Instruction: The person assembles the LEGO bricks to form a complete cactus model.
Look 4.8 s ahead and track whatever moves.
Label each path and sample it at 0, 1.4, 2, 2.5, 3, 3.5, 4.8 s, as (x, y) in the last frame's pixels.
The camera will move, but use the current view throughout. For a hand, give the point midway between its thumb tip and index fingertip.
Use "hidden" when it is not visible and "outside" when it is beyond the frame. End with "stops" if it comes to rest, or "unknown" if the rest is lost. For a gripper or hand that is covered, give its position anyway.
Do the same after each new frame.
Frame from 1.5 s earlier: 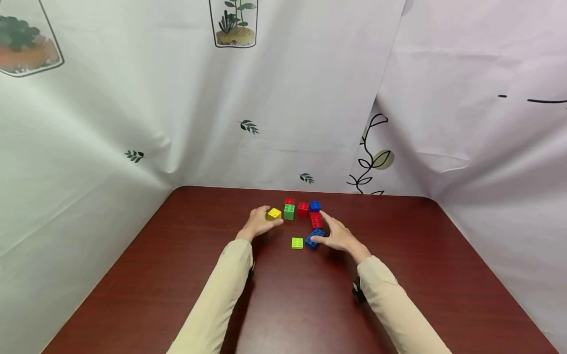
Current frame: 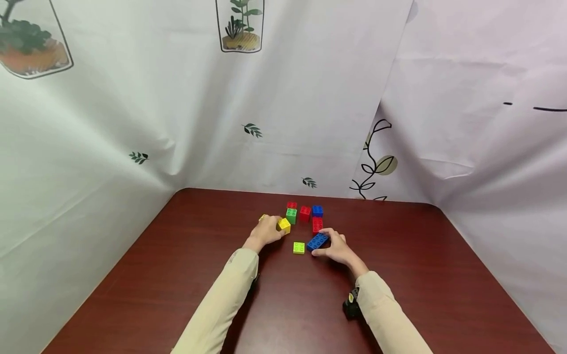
yellow square brick: (284, 225) (294, 230) (294, 231) (294, 232) stops
long blue brick: (317, 241) (320, 229) (315, 228) (313, 225) (309, 224) (305, 224) (301, 226)
left hand: (279, 228) (292, 232) stops
right hand: (312, 244) (311, 228) (308, 223) (308, 220) (306, 219) (302, 219) (297, 222)

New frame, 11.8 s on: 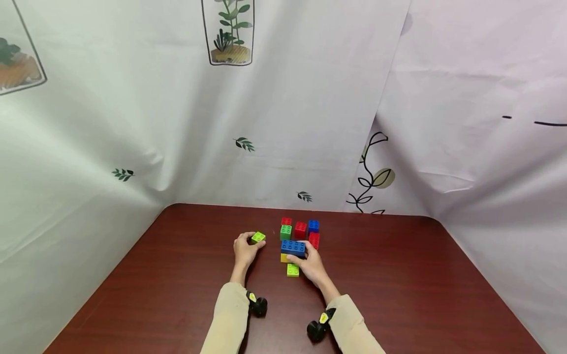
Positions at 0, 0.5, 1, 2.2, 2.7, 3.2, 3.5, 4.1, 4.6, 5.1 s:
lime green square brick: (258, 238) (255, 235) (258, 238) (263, 237) (269, 236) (278, 237) (282, 237) (287, 240) stops
left hand: (254, 239) (251, 237) (254, 240) (259, 237) (267, 236) (275, 236) (279, 237) (284, 240) stops

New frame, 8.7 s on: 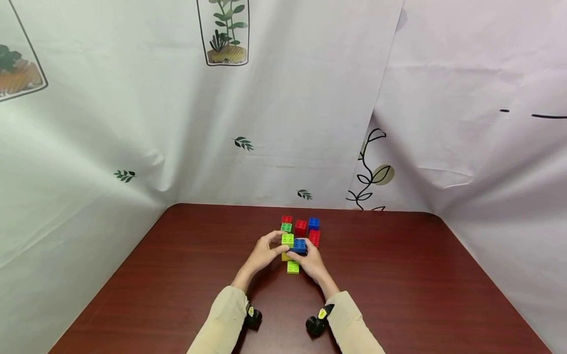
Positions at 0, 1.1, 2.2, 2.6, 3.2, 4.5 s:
long red brick: (315, 237) (315, 237) (313, 238) (314, 238) (315, 237) (292, 223)
right hand: (287, 249) (317, 240) (308, 237) (309, 237) (310, 235) (287, 222)

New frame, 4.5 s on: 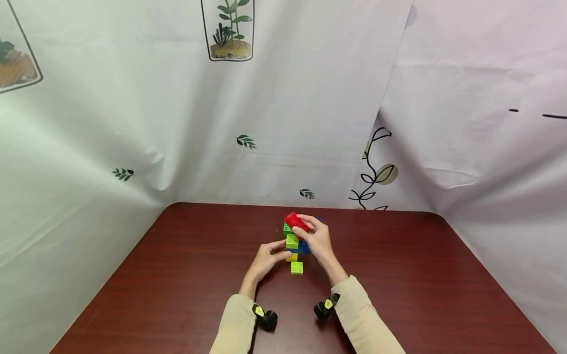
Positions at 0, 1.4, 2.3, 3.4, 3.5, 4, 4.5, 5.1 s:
long red brick: (297, 223) (288, 233) (287, 236) stops
right hand: (291, 223) (280, 234) (278, 235) stops

